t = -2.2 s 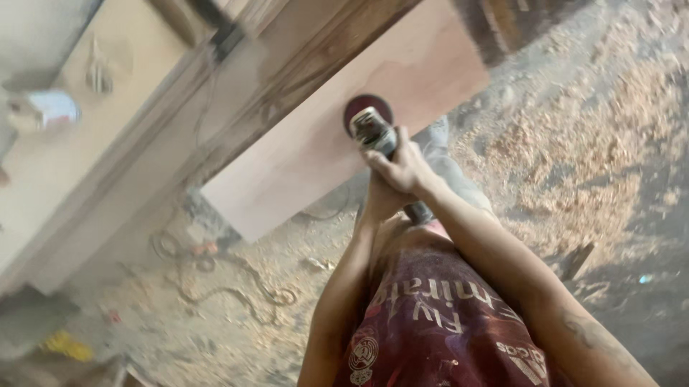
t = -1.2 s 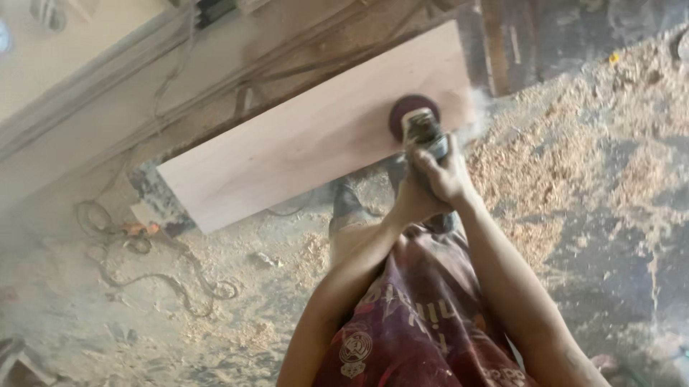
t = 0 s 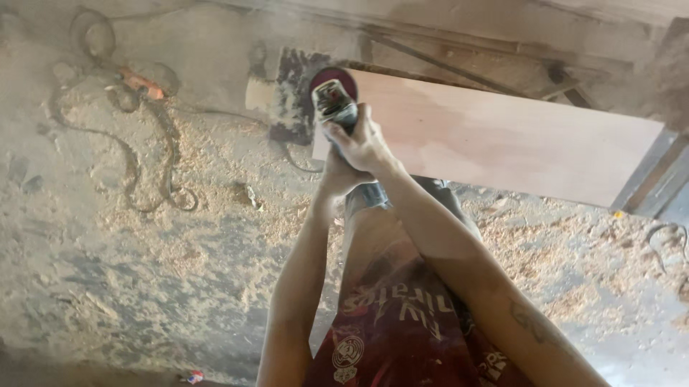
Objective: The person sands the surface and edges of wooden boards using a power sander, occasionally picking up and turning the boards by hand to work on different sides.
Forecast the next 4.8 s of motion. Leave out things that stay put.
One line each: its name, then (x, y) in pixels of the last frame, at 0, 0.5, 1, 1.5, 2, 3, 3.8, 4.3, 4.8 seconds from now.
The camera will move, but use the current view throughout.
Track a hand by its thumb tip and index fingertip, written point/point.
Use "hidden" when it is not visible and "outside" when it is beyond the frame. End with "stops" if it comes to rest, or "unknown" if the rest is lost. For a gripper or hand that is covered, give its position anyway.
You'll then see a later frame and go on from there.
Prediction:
handheld power disc sander: (339, 113) (493, 178) (633, 242) (611, 204) (386, 115) (283, 95) (229, 109) stops
plain pale pink wooden board: (484, 138) (484, 138) (484, 138) (484, 138) (484, 138) (467, 123) (451, 129) (430, 136) (457, 135)
left hand: (384, 175)/(364, 132) (517, 245)/(509, 194) (611, 286)/(620, 233) (563, 253)/(574, 203) (374, 180)/(354, 152) (289, 132)/(256, 110) (313, 142)/(273, 136) (301, 137)/(263, 151) (308, 110)/(272, 122)
right hand: (333, 127)/(353, 111) (505, 185)/(519, 173) (647, 241)/(647, 236) (610, 213)/(625, 192) (450, 159)/(478, 134) (597, 167)/(666, 195) (573, 161)/(629, 179) (558, 167)/(607, 175) (595, 173)/(610, 200)

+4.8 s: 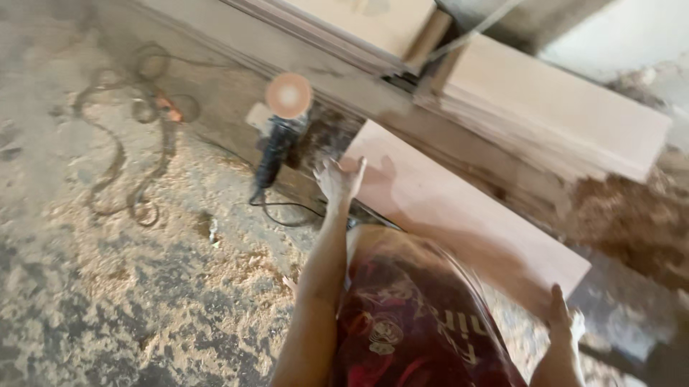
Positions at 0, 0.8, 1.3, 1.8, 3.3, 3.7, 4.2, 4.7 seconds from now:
plain pale pink wooden board: (461, 220) (494, 249) (471, 275) (479, 299) (583, 166) (569, 143) stops
left hand: (365, 161)/(329, 160) (393, 132)/(386, 136) (389, 198)/(394, 193) (478, 283)/(475, 277) (591, 154)/(584, 161) (687, 171)/(677, 176) (540, 217)/(527, 205) (519, 270)/(508, 257)
right hand: (551, 280)/(557, 308) (638, 355)/(634, 383) outside outside (650, 350)/(645, 370) (653, 346)/(661, 357) outside outside

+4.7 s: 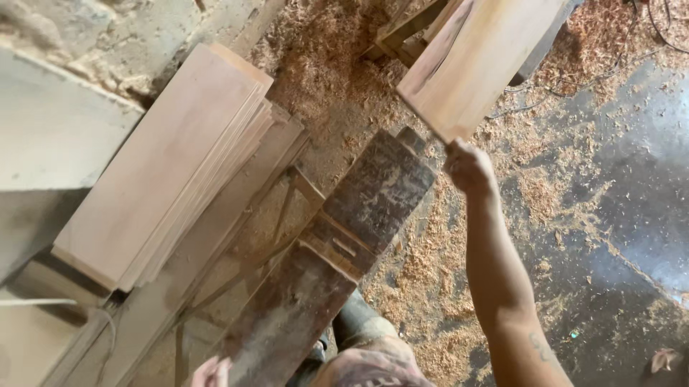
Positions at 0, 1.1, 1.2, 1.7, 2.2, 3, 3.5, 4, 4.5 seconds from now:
handheld power disc sander: outside outside outside outside outside outside (291, 351) (364, 234) (348, 207)
plain pale pink wooden board: (162, 167) (162, 167) (162, 167) (162, 167) (162, 167) (162, 167) (162, 167) (162, 167) (156, 149)
yellowish wooden board with dark streak: (484, 48) (286, 313) (286, 304) (287, 292) (262, 292) (252, 291) stops
left hand: (226, 363)/(219, 359) outside outside outside outside outside outside/(308, 362) (104, 272)/(111, 273) (102, 243)/(103, 256)
right hand: (454, 144)/(447, 151) outside outside (339, 287)/(341, 277) (305, 281)/(310, 279) outside (316, 335)/(294, 307) (368, 245)/(348, 242) (368, 225)/(352, 223)

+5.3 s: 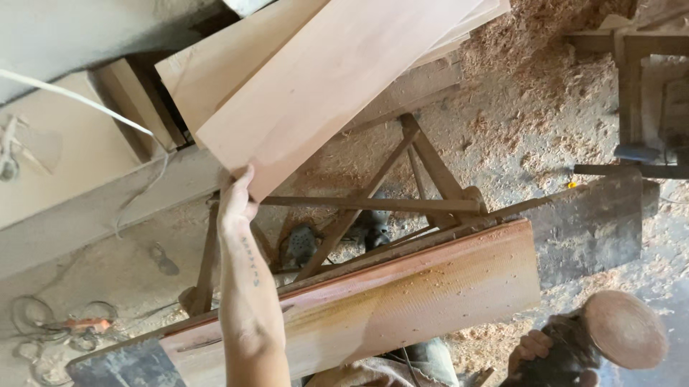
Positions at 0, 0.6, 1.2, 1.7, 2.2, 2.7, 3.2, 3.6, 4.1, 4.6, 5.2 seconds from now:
handheld power disc sander: (576, 344) (567, 345) outside outside outside outside outside outside (406, 372) (339, 375) outside
yellowish wooden board with dark streak: (361, 306) (361, 306) (361, 306) (361, 306) (387, 296) (388, 323) stops
left hand: (247, 164)/(245, 159) (171, 97)/(170, 89) outside outside (258, 377)/(207, 378) outside outside outside outside/(395, 378) outside/(338, 379) outside
right hand: (589, 364)/(555, 325) (588, 367)/(555, 328) outside/(468, 378) outside outside outside outside outside outside/(402, 362) outside/(336, 364) outside

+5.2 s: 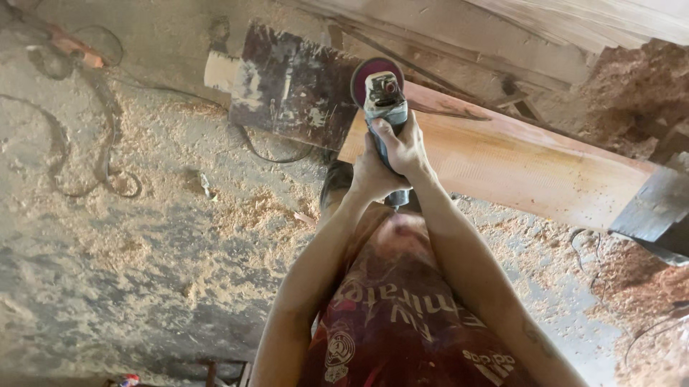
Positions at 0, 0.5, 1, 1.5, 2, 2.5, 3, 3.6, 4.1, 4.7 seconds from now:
handheld power disc sander: (386, 116) (465, 141) (535, 170) (596, 191) (596, 190) (515, 156) (580, 192) (633, 210) (650, 208) (643, 210)
left hand: (417, 181)/(380, 135) (469, 210)/(448, 158) (528, 236)/(511, 183) (575, 252)/(561, 200) (564, 244)/(558, 196) (534, 219)/(511, 171) (567, 252)/(551, 204) (615, 262)/(600, 217) (627, 255)/(613, 211) (644, 266)/(621, 223)
right hand: (381, 122)/(392, 108) (461, 146)/(465, 137) (534, 173)/(532, 166) (600, 193)/(588, 187) (597, 193)/(586, 186) (517, 166)/(523, 154) (585, 195)/(578, 187) (638, 212)/(624, 207) (657, 210)/(642, 203) (656, 214)/(638, 210)

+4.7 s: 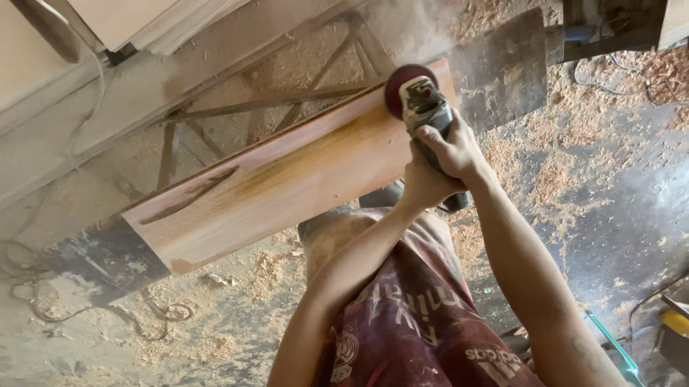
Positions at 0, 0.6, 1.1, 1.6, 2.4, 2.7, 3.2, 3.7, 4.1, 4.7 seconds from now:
handheld power disc sander: (426, 116) (418, 157) (278, 200) (313, 196) (449, 148) (375, 180) (425, 152) (261, 222) (194, 258) (324, 202)
left hand: (470, 178)/(428, 139) (415, 227)/(397, 170) (311, 259)/(280, 211) (345, 256)/(315, 207) (444, 211)/(422, 161) (421, 226)/(390, 186) (430, 219)/(404, 168) (309, 275)/(269, 231) (255, 297)/(214, 260) (358, 263)/(328, 213)
right hand: (419, 131)/(435, 109) (409, 165)/(412, 150) (264, 219)/(279, 194) (300, 212)/(321, 186) (438, 157)/(440, 142) (373, 196)/(389, 163) (413, 164)/(417, 145) (251, 244)/(270, 211) (191, 280)/(210, 244) (311, 223)/(327, 194)

